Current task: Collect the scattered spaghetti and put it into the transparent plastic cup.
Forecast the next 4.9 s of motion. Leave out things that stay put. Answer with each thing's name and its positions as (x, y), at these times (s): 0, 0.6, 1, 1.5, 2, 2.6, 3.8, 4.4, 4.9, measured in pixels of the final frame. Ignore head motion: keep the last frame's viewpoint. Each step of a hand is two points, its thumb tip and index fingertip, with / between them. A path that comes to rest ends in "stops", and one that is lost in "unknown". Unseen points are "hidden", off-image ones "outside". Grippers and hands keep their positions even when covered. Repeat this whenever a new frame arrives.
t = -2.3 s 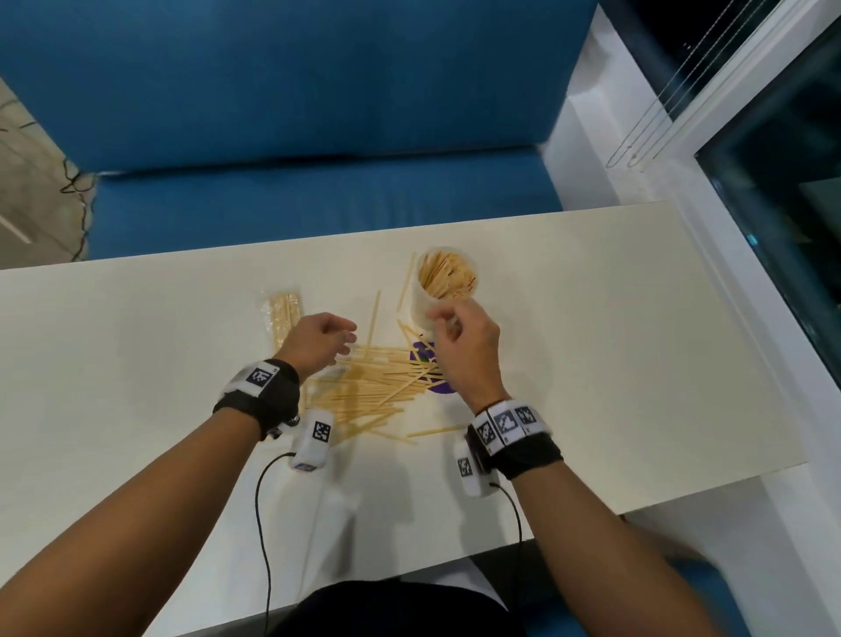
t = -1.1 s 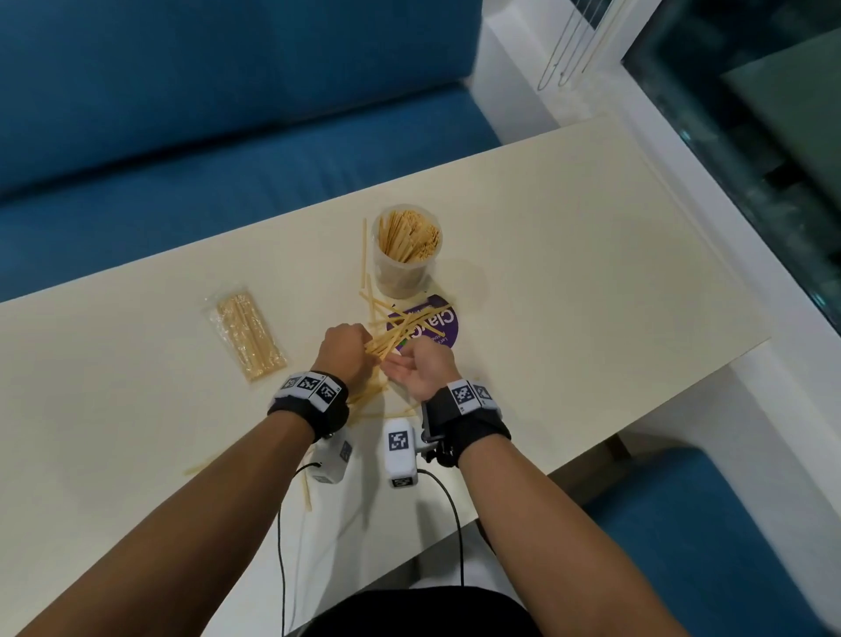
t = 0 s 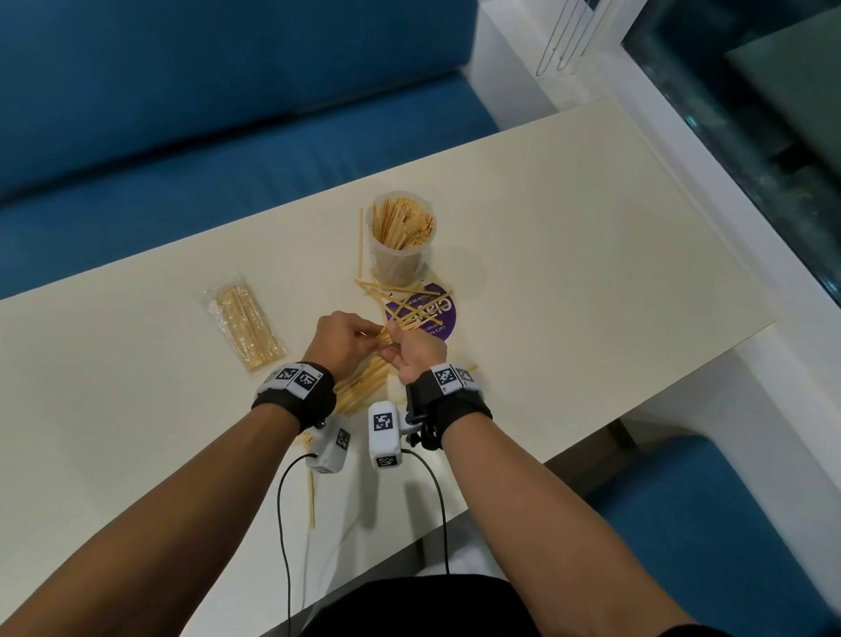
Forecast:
bunch of dry spaghetti: (382, 339) (391, 341) (397, 330) (406, 332) (402, 325) (357, 294) (302, 322) (345, 335) (366, 313)
left hand: (381, 341)/(378, 332) (392, 342)/(390, 348) (397, 339)/(384, 349) (395, 338)/(384, 360) (401, 335)/(385, 346) (363, 304)/(363, 325) (307, 298)/(303, 310) (350, 336)/(362, 348) (388, 331)/(376, 346)
right hand: (388, 324)/(389, 340) (398, 331)/(401, 341) (399, 326)/(403, 333) (465, 293)/(444, 289) (444, 294)/(420, 299) (411, 310)/(403, 295) (399, 363)/(403, 360) (358, 344)/(360, 344) (362, 276)/(346, 289)

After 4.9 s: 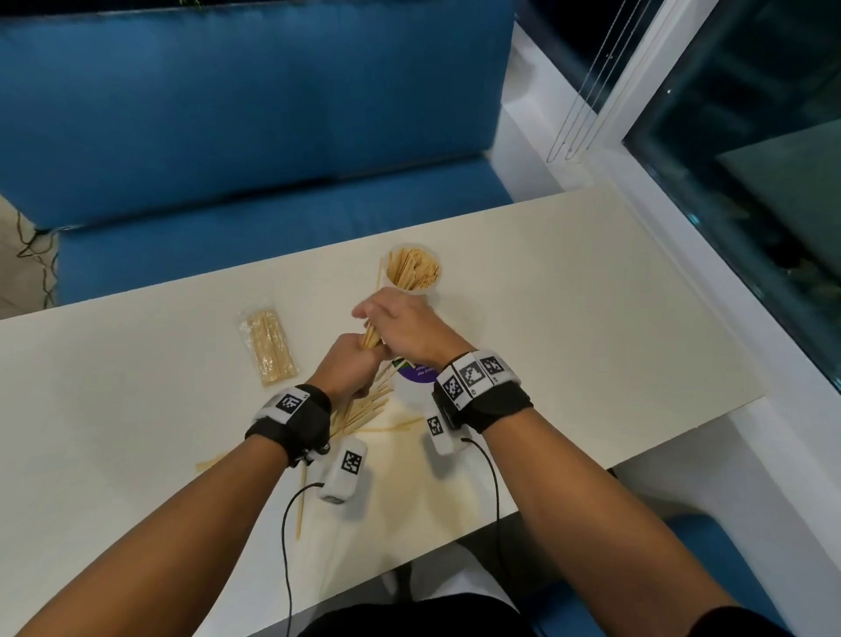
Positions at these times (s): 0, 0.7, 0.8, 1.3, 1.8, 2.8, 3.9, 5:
bunch of dry spaghetti: (372, 335) (437, 201) (447, 195) (439, 229) (415, 242) (407, 264) (396, 274) (400, 268)
left hand: (389, 354)/(377, 364) (450, 216)/(442, 211) (462, 210)/(450, 208) (407, 278)/(389, 232) (428, 291)/(389, 243) (427, 292)/(389, 245) (428, 294)/(397, 254) (425, 295)/(393, 254)
right hand: (372, 303)/(358, 313) (432, 199)/(433, 195) (449, 191)/(450, 186) (460, 206)/(457, 208) (427, 211)/(423, 215) (413, 251)/(405, 239) (398, 260)/(388, 259) (408, 296)/(404, 290)

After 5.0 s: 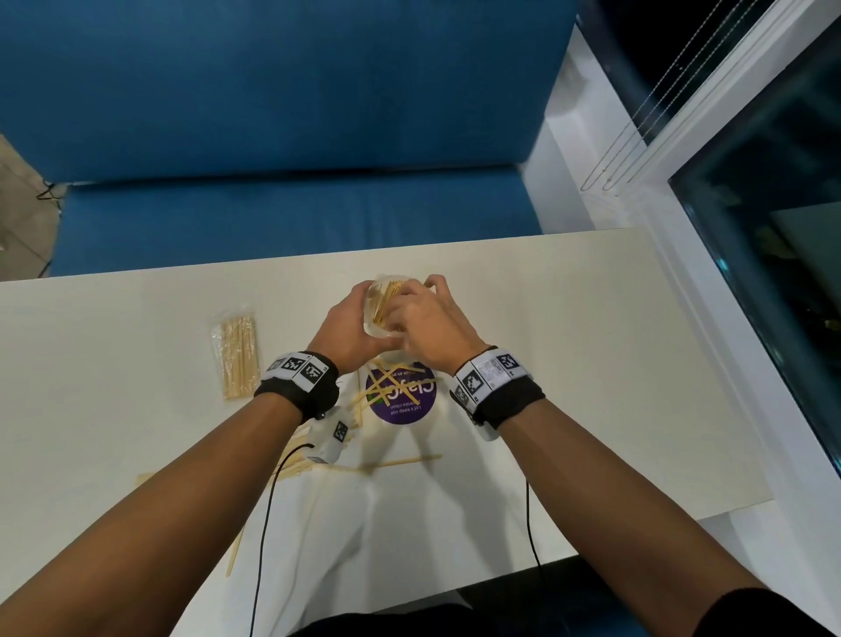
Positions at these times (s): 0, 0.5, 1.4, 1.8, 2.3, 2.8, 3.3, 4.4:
bunch of dry spaghetti: (300, 460) (300, 460) (302, 455) (310, 446) (313, 425) (331, 432) (342, 424) (364, 398)
left hand: (407, 341)/(381, 286) (311, 377)/(322, 366) (287, 453)/(295, 441) (272, 478)/(287, 461) (289, 443)/(300, 436) (323, 431)/(328, 430) (346, 420)/(337, 418) (381, 402)/(374, 390)
right hand: (388, 338)/(386, 329) (397, 381)/(373, 386) (312, 471)/(309, 455) (315, 463)/(313, 453) (368, 432)/(373, 415) (371, 395)/(368, 396) (370, 379)/(367, 384) (381, 385)/(382, 373)

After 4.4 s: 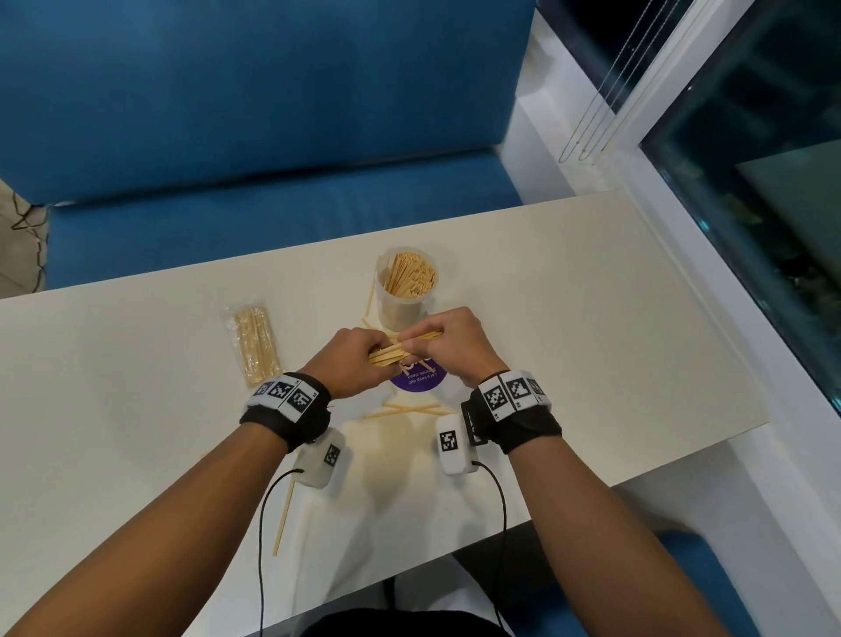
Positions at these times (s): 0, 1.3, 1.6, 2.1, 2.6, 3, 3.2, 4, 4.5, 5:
bunch of dry spaghetti: (394, 351) (385, 346) (408, 271) (393, 276) (391, 267) (391, 264) hidden hidden hidden hidden
left hand: (403, 364)/(395, 355) (369, 335)/(380, 351) (355, 275)/(372, 297) (423, 306)/(381, 245) (408, 296)/(382, 249) (403, 296)/(382, 250) (400, 294)/(383, 251) (322, 463)/(294, 428) (273, 472)/(259, 451) (254, 471)/(250, 472)
right hand: (403, 346)/(402, 335) (392, 333)/(384, 331) (429, 257)/(419, 254) (402, 280)/(386, 263) (394, 285)/(402, 254) (395, 277)/(399, 248) (379, 287)/(389, 259) (411, 424)/(411, 401) (419, 423)/(414, 417) (310, 468)/(301, 455)

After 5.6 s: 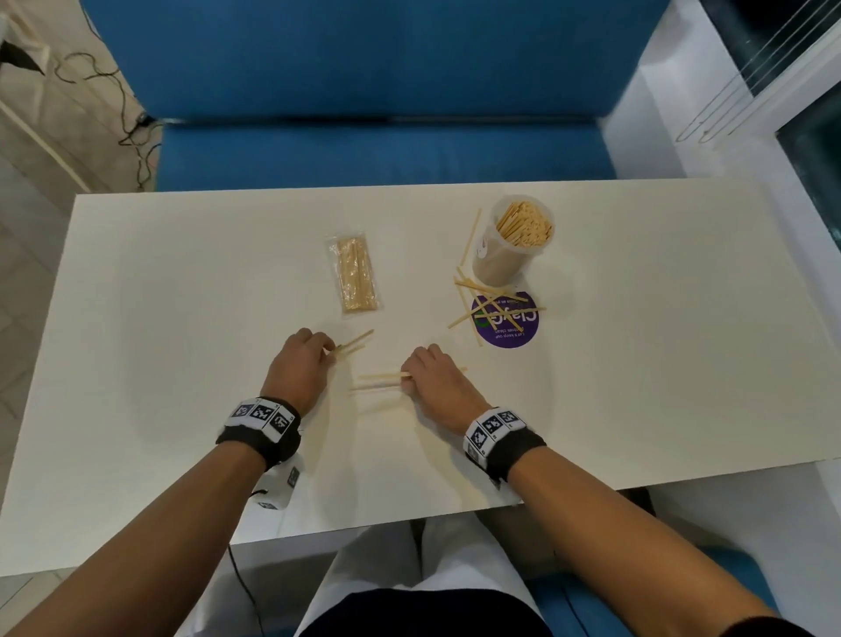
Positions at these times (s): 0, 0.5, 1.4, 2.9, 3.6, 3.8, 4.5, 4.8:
thin bunch of dry spaghetti: (332, 351) (354, 348) (383, 324) (412, 355) (406, 347) (402, 348) (420, 326) (410, 333)
left hand: (327, 358)/(329, 353) (351, 358)/(342, 347) (372, 336)/(377, 333) (416, 351)/(419, 356) (404, 338)/(416, 335) (406, 335)/(416, 336) (425, 331)/(437, 331) (408, 331)/(416, 314)
right hand: (410, 376)/(409, 381) (487, 342)/(477, 327) (474, 299)/(471, 274) (496, 327)/(489, 310) (438, 335)/(443, 338) (436, 356)/(440, 345) (431, 339)/(431, 351) (503, 332)/(518, 341)

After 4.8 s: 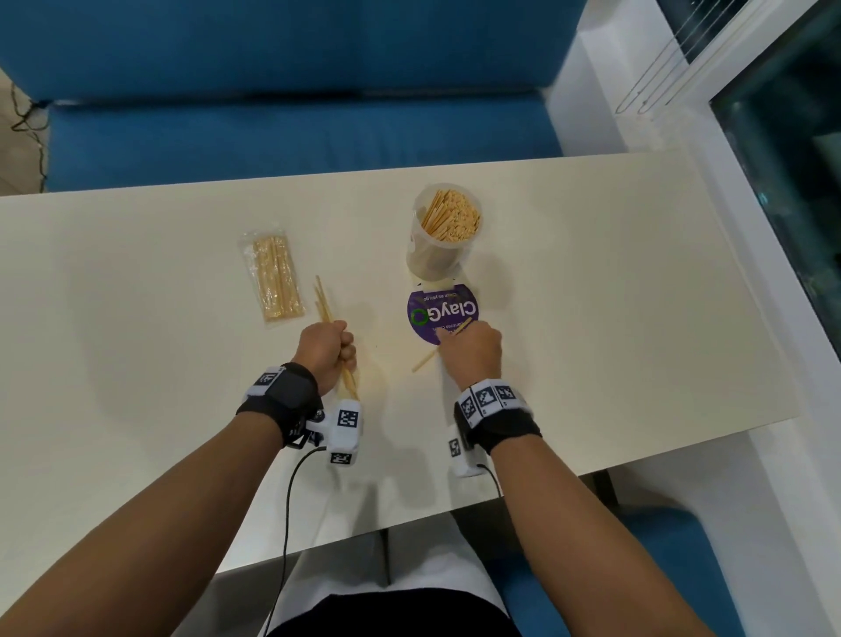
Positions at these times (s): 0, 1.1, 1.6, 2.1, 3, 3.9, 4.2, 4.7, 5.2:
thin bunch of dry spaghetti: (336, 341) (346, 350) (343, 352) (344, 303) (401, 263) (469, 196) (438, 212) (429, 218) hidden
left hand: (336, 339)/(345, 319) (351, 336)/(356, 345) (348, 327)/(341, 330) (342, 281)/(336, 293) (407, 285)/(394, 300) (465, 242)/(423, 173) (460, 247)/(424, 183) (446, 244)/(422, 183) (440, 252)/(412, 189)
right hand: (439, 332)/(455, 339) (381, 321)/(377, 320) (353, 284)/(348, 288) (410, 313)/(356, 330) (404, 252)/(394, 232) (508, 156)/(500, 156) (451, 202)/(440, 207) (438, 235)/(434, 203) (436, 219)/(433, 199)

